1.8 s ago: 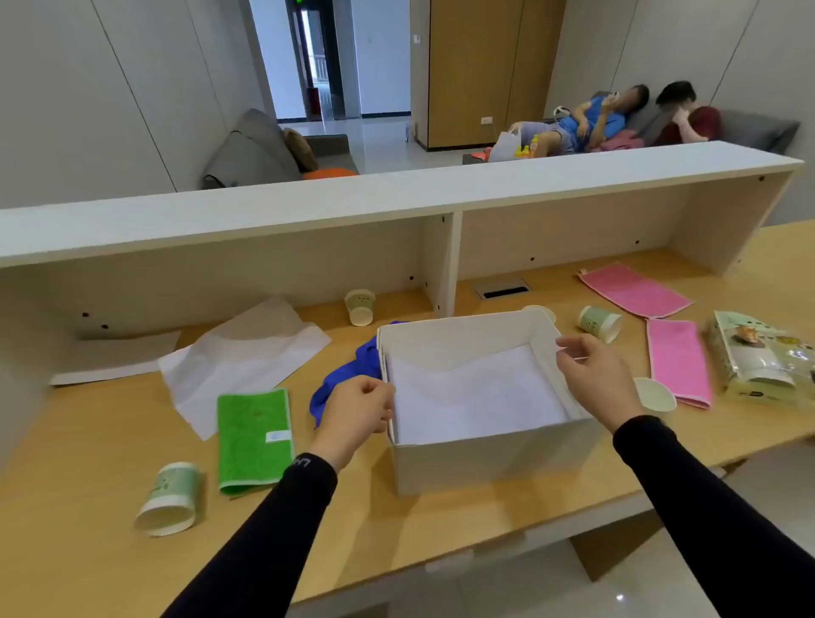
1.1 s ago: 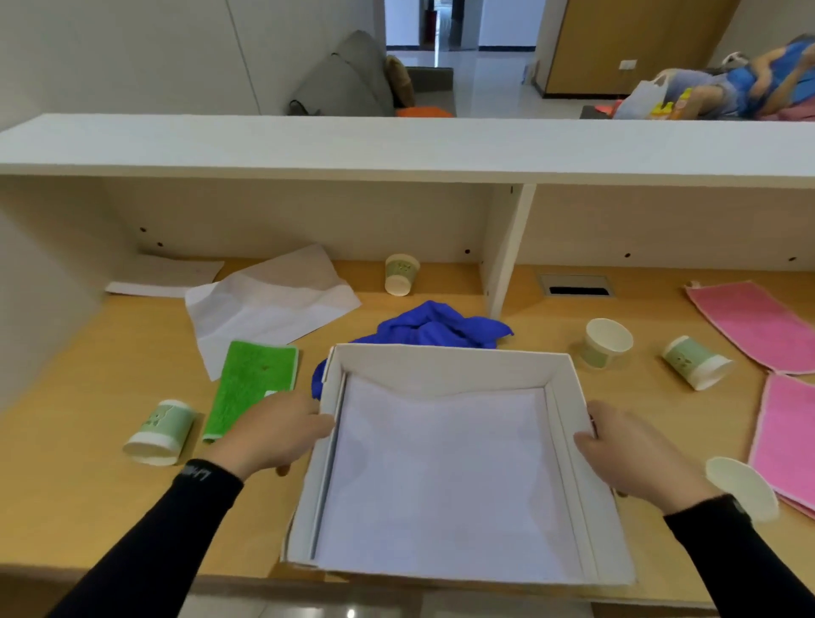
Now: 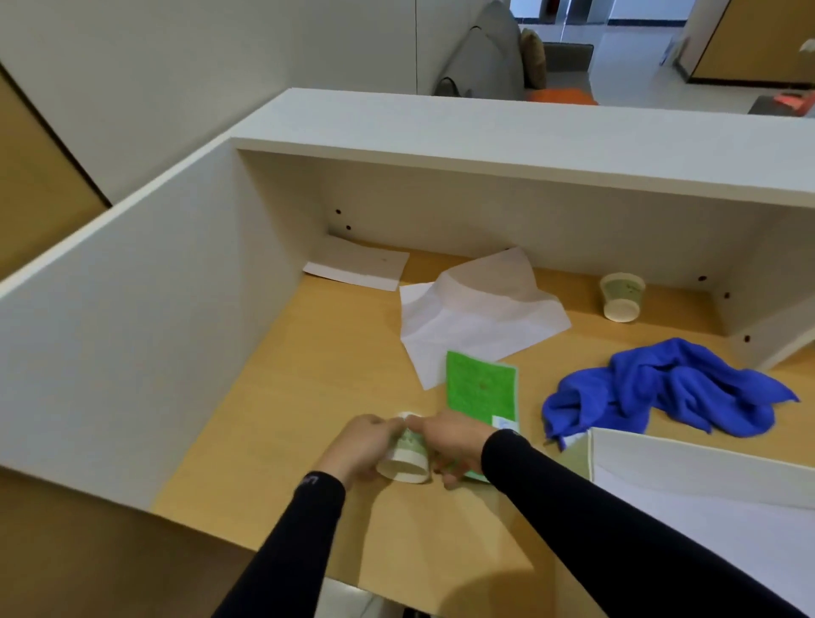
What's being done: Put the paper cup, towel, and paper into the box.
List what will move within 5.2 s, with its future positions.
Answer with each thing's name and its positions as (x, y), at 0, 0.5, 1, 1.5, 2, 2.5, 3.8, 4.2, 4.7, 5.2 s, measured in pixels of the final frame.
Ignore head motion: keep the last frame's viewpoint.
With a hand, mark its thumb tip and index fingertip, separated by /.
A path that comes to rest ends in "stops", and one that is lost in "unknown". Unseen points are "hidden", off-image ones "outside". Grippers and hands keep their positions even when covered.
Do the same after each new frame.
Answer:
green and white paper cup: (406, 452) (622, 416) (730, 598) (714, 614) (714, 614) (714, 614) (714, 614) (714, 614) (714, 614) hidden
green folded towel: (483, 401) (483, 401) (483, 401) (479, 417) (565, 351) (758, 558) (703, 542) stops
blue cloth: (662, 390) (662, 390) (662, 390) (662, 390) (662, 390) (662, 390) (653, 394) (686, 344) outside outside
left hand: (405, 417)/(400, 440) (601, 364)/(594, 393) (726, 520)/(707, 504) (471, 426)/(464, 407) (561, 333)/(581, 301) (759, 506)/(762, 470) (628, 406)/(616, 392) (672, 359)/(665, 336) outside (536, 320)/(540, 328)
right hand: (403, 417)/(415, 447) (607, 365)/(604, 383) (709, 550)/(711, 547) (570, 371)/(564, 360) (613, 331)/(631, 313) outside (656, 401)/(661, 408) (672, 344)/(665, 360) outside (685, 316)/(674, 323)

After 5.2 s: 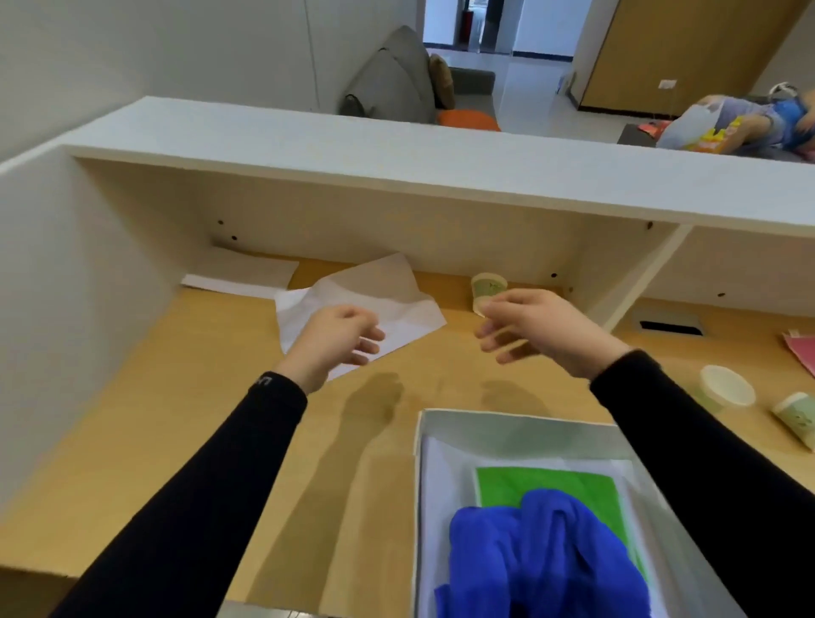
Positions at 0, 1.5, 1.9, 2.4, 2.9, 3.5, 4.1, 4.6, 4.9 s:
large creased white paper: (360, 303) (366, 336) (346, 317) (425, 354) (569, 572) (524, 526) (539, 552) stops
left hand: (373, 317)/(379, 323) (296, 342)/(297, 338) (271, 296)/(258, 287) (293, 318)/(301, 313) (467, 518)/(470, 490) (469, 470)/(462, 458) (475, 322)/(476, 319) (468, 287)/(474, 289) (484, 284)/(483, 291)
right hand: (480, 304)/(476, 311) (421, 295)/(422, 296) (406, 292)/(411, 277) (532, 320)/(542, 306) (748, 587)/(747, 570) (651, 516)/(626, 495) (543, 315)/(538, 304) (499, 294)/(501, 296) (497, 285)/(492, 292)

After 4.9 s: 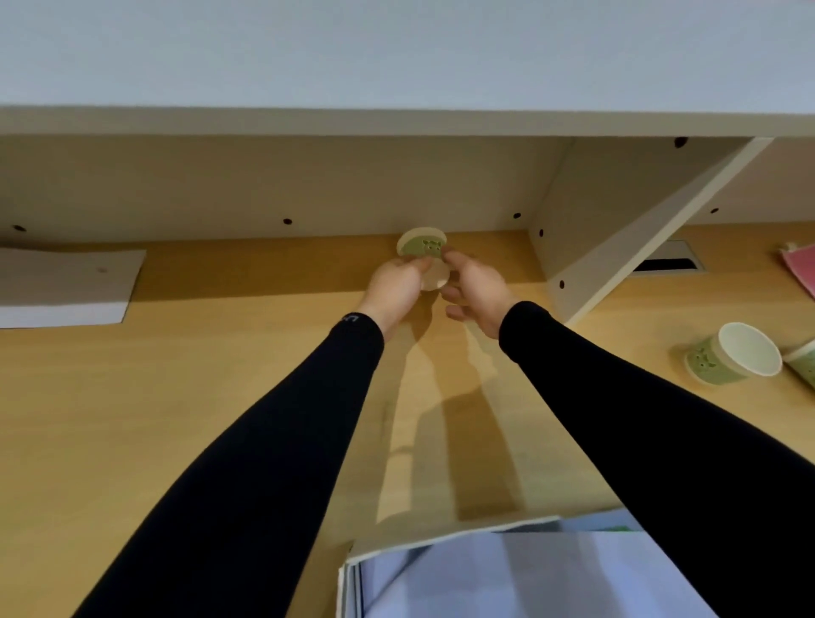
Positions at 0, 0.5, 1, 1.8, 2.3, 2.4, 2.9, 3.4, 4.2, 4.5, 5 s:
green and white paper cup: (424, 255) (439, 334) (558, 457) (568, 604) stops
small white paper sheet: (66, 287) (66, 287) (66, 287) (66, 287) (66, 287) (66, 287) (66, 287) (66, 290) (142, 334) outside outside
left hand: (427, 256)/(427, 262) (426, 328)/(428, 341) (533, 376)/(532, 403) (204, 443)/(231, 446) outside outside (47, 320)/(19, 290) (32, 349)/(55, 308) outside outside outside
right hand: (446, 253)/(440, 259) (457, 321)/(452, 328) (604, 392)/(557, 415) (291, 448)/(292, 446) (71, 349)/(102, 333) (75, 334)/(110, 322) (113, 289)/(118, 293) (88, 300)/(110, 294) (186, 445)/(221, 290) outside outside

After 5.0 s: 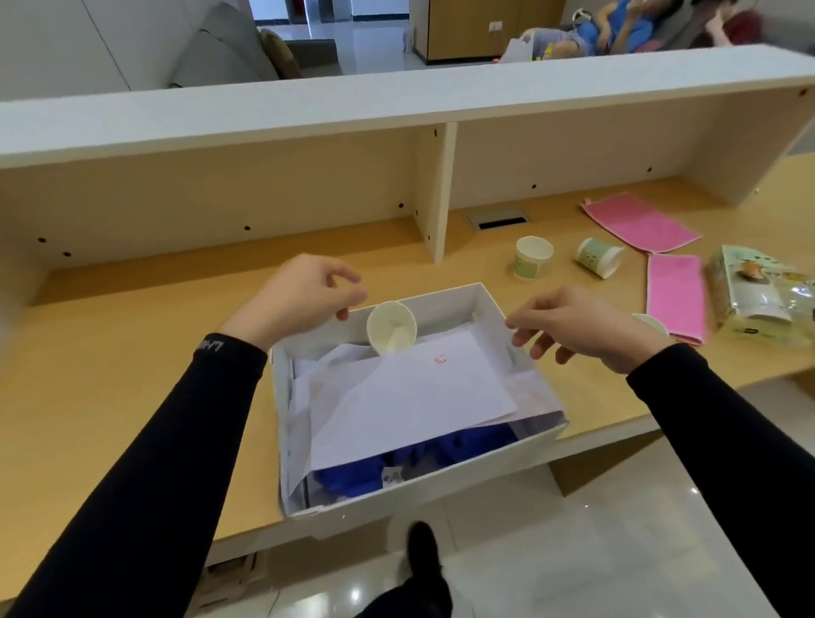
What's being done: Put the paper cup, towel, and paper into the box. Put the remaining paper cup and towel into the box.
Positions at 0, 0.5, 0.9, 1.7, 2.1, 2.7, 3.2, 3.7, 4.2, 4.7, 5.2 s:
green and white paper cup: (649, 325) (649, 325) (642, 335) (473, 276) (464, 323) stops
green and white paper cup: (532, 256) (532, 256) (532, 256) (532, 256) (532, 256) (530, 255) (547, 207) (434, 284) (442, 350) stops
left hand: (371, 285)/(369, 278) (575, 274)/(566, 276) (633, 336)/(613, 297) (534, 263)/(484, 235) (476, 293)/(449, 248) (546, 271)/(532, 248) (565, 216)/(547, 215) (481, 256)/(445, 269) (510, 197)/(501, 198) (621, 240)/(604, 229) (607, 223)/(607, 243)
right hand: (506, 315)/(506, 330) (618, 263)/(613, 265) (663, 323)/(666, 312) (489, 249)/(469, 249) (479, 239)/(472, 243) (584, 248)/(573, 247) (581, 181)/(556, 192) (451, 238)/(450, 265) (511, 204)/(507, 209) (643, 238)/(639, 227) (623, 252)/(609, 245)

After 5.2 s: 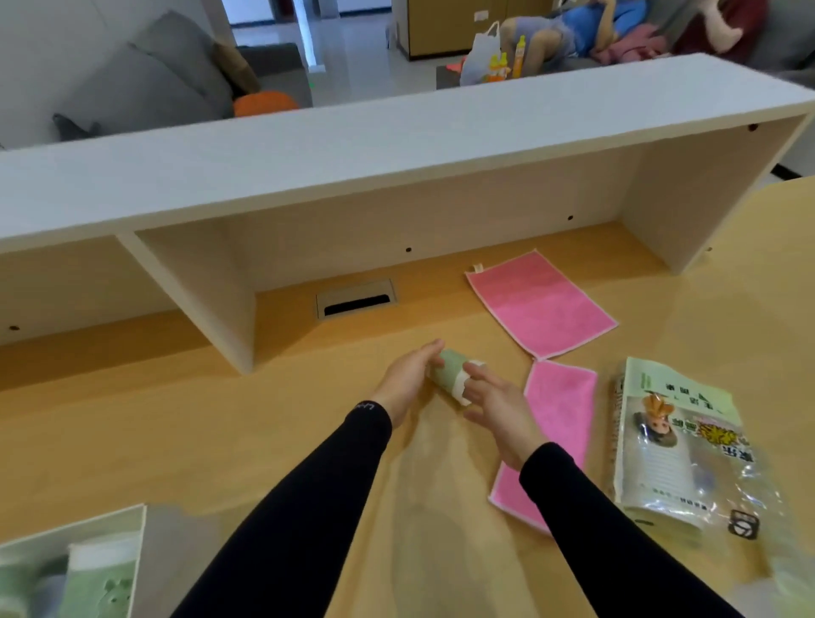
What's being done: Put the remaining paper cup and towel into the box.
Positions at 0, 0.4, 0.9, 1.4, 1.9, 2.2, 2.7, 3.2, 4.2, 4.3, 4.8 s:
green and white paper cup: (453, 375) (315, 341) outside outside stops
folded pink towel: (554, 427) (554, 427) (554, 427) (554, 427) (554, 427) (559, 447) (514, 411) outside outside stops
left hand: (442, 342)/(450, 365) (278, 321)/(278, 316) outside outside (440, 449)/(438, 460) (560, 515)/(519, 464) (494, 406)/(509, 402) outside (294, 388)/(297, 377) (394, 365)/(392, 356) (522, 333)/(514, 320)
right hand: (466, 384)/(458, 364) (331, 317)/(316, 315) outside outside (547, 455)/(537, 430) (592, 500)/(580, 463) (537, 444)/(530, 379) (110, 489)/(114, 459) (384, 360)/(390, 352) (472, 335)/(477, 327) (583, 308)/(592, 300)

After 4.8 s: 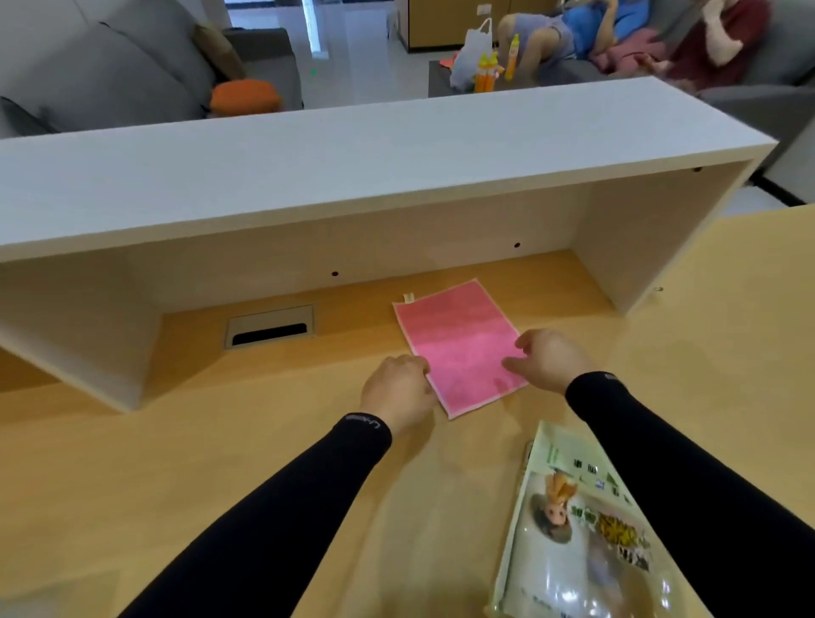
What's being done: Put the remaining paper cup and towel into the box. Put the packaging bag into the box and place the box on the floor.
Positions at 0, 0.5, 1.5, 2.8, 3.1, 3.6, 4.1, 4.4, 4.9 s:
pink towel with white trim: (462, 347) (458, 358) outside outside stops
plastic packaging bag of cups: (588, 529) (588, 529) (588, 529) (588, 529) (588, 529) (542, 533) (139, 510) outside outside
left hand: (428, 385)/(426, 367) (447, 392)/(435, 369) outside outside/(300, 573) (509, 609)/(467, 532) (567, 603)/(549, 603) outside outside unknown
right hand: (502, 358)/(518, 346) (509, 373)/(498, 357) outside (438, 593)/(469, 529) (649, 590)/(720, 554) (569, 573)/(564, 543) outside/(96, 543) outside outside

